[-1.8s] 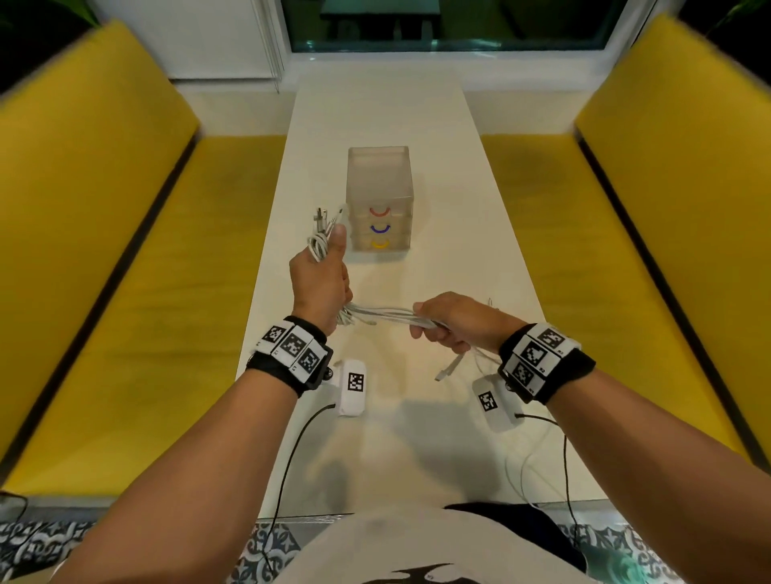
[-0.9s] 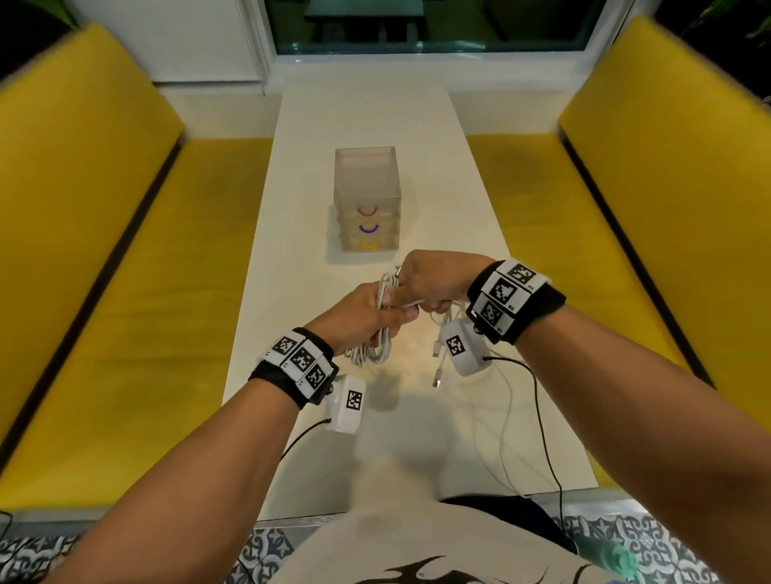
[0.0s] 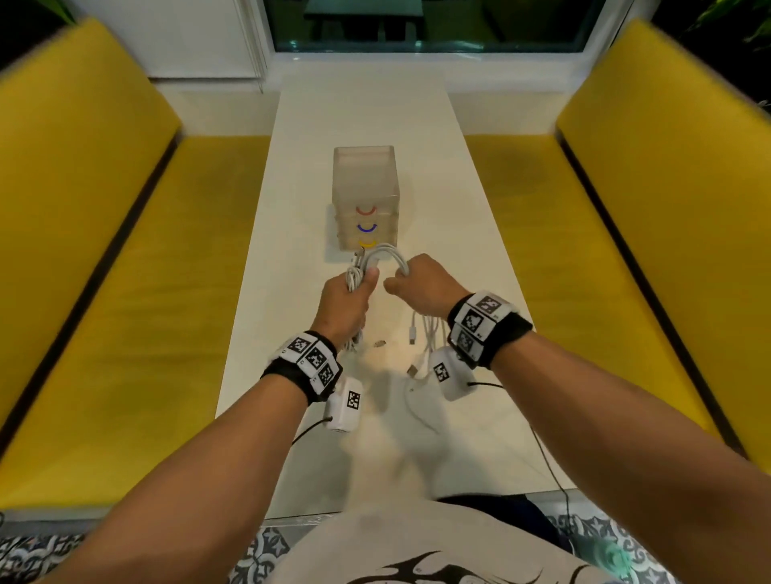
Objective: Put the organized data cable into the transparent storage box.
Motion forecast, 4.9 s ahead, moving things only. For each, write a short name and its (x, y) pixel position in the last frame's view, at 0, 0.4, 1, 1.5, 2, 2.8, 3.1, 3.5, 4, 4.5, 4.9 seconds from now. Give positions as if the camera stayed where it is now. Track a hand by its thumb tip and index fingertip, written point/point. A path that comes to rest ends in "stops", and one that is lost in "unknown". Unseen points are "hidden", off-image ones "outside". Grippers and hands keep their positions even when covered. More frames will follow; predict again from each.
bundle of white data cables: (359, 279) (363, 272) (352, 275) (338, 282) (324, 281) (350, 287) (337, 285) (307, 281) (376, 299) (368, 302) (354, 294)
left hand: (377, 266)/(367, 295) (394, 254)/(388, 270) (371, 247)/(370, 269) (346, 241)/(347, 262) (331, 244)/(331, 263) (369, 250)/(361, 281) (350, 250)/(343, 279) (315, 238)/(313, 267) (407, 273)/(400, 298) (387, 314)/(396, 301) (373, 278)/(364, 299)
right hand: (386, 286)/(409, 290) (374, 307)/(371, 303) (388, 325)/(381, 327) (383, 312)/(386, 317) (420, 326)/(421, 336) (365, 347)/(369, 341) (360, 351)/(383, 355) (382, 340)/(404, 341) (386, 308)/(396, 323) (386, 301)/(397, 298) (401, 255)/(397, 249)

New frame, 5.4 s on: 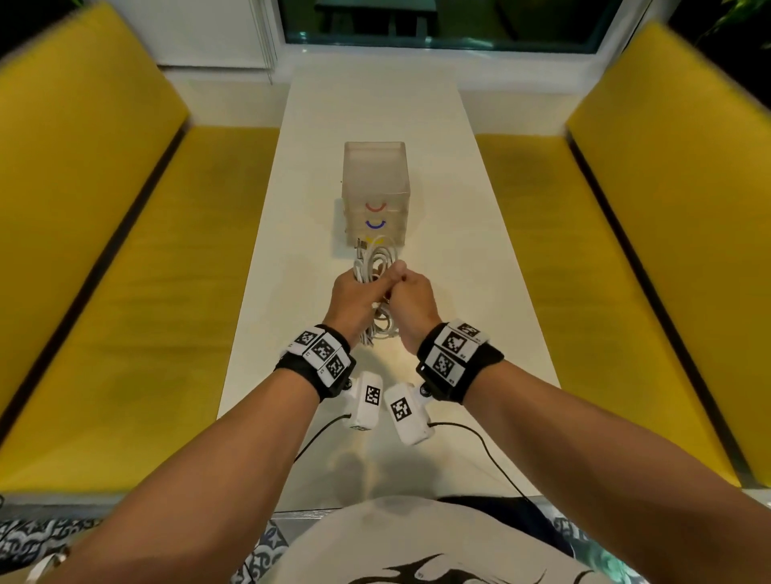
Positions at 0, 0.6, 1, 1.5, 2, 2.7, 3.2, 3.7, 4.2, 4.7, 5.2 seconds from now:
bundle of white data cables: (378, 289) (362, 278) (377, 287) (370, 284) (362, 285) (361, 298) (361, 302) (365, 293) (367, 295) (367, 296) (378, 306)
left hand: (402, 267)/(394, 282) (370, 263)/(377, 272) (389, 262)/(391, 269) (389, 260)/(384, 272) (365, 251)/(384, 259) (378, 270)/(371, 276) (366, 268)/(366, 287) (372, 273)/(375, 276) (381, 273)/(379, 275) (374, 278)/(380, 263) (383, 286)/(390, 273)
right hand: (389, 281)/(367, 276) (377, 289)/(365, 269) (390, 260)/(375, 277) (408, 272)/(395, 270) (351, 296)/(354, 284) (367, 333)/(374, 321) (366, 337)/(376, 324) (371, 330)/(370, 323) (374, 333)/(373, 325) (371, 341)/(365, 338) (373, 347)/(374, 349)

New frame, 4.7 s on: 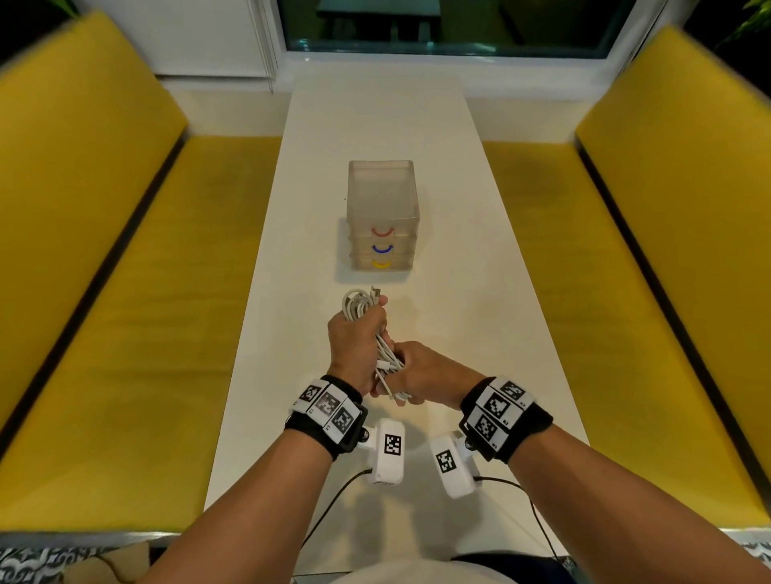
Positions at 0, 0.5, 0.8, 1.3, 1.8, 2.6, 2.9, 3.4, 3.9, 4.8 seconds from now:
bundle of white data cables: (376, 338) (387, 348) (387, 342) (386, 338) (341, 294) (314, 249) (314, 247) (325, 234) (387, 194) (403, 220)
transparent drawer with red handle: (383, 205) (383, 205) (383, 205) (383, 205) (383, 205) (382, 199) (382, 199) (386, 211) (396, 241) (400, 237)
left hand: (383, 319)/(389, 301) (393, 326)/(400, 311) (406, 321)/(399, 328) (405, 317)/(404, 321) (355, 262)/(355, 288) (312, 202)/(326, 239) (315, 206)/(325, 238) (329, 190)/(334, 227) (412, 185)/(388, 193) (398, 224)/(392, 228)
right hand: (381, 389)/(374, 385) (382, 394)/(383, 395) (382, 368)/(386, 376) (386, 376)/(381, 368) (384, 288)/(380, 297) (383, 243)/(380, 239) (383, 237)/(381, 237) (391, 253)/(384, 263) (395, 284)/(387, 291) (396, 277)/(389, 284)

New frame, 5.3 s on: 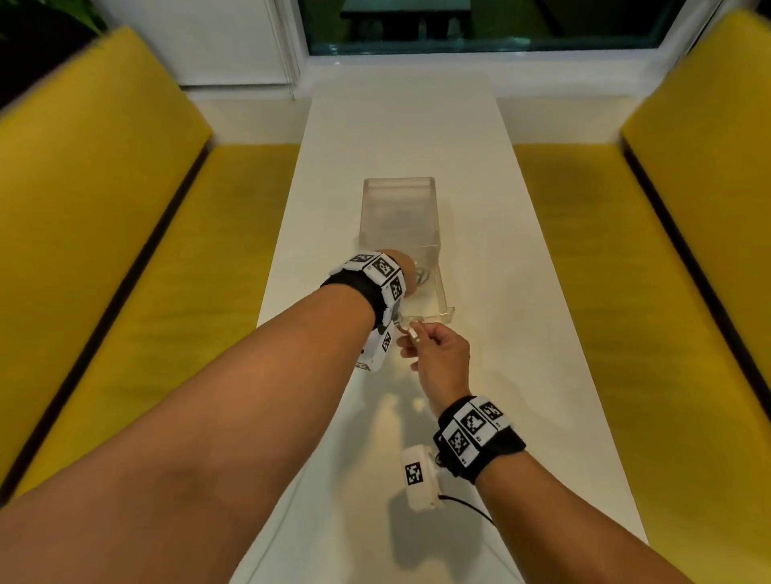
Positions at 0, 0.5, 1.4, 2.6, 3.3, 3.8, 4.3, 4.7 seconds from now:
bundle of white data cables: (412, 287) (413, 280) (414, 269) (414, 268) (413, 274) (413, 280) stops
left hand: (398, 281)/(389, 278) (410, 277)/(401, 270) (415, 263)/(402, 272) (410, 272)/(405, 267) (417, 273)/(415, 295) (419, 279)/(417, 268) (428, 303)/(404, 270) (414, 315)/(398, 311)
right hand: (414, 326)/(404, 332) (410, 337)/(400, 353) (416, 335)/(409, 344) (417, 342)/(412, 352) (417, 332)/(414, 342) (407, 320)/(405, 332) stops

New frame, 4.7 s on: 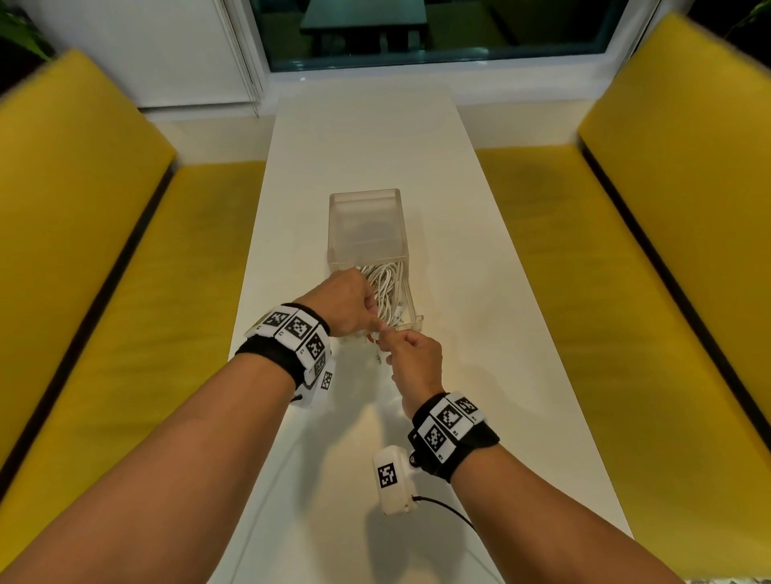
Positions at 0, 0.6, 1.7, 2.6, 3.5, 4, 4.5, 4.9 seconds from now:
bundle of white data cables: (383, 293) (382, 294) (383, 291) (386, 276) (381, 280) (380, 271) (383, 275) (375, 272)
transparent drawer with red handle: (378, 296) (377, 296) (375, 296) (372, 279) (373, 278) (373, 278) (372, 276) (372, 264)
left hand: (387, 328)/(371, 325) (354, 279)/(367, 287) (376, 300)/(395, 268) (386, 265)/(383, 285) (365, 289)/(385, 267) (393, 280)/(397, 271) (383, 289)/(387, 286) (370, 286)/(368, 271)
right hand: (383, 334)/(383, 346) (378, 338)/(384, 351) (380, 347)/(378, 354) (380, 333)/(372, 335) (375, 325)/(372, 325) (387, 334)/(380, 336) (384, 332)/(374, 331) (374, 311)/(370, 318)

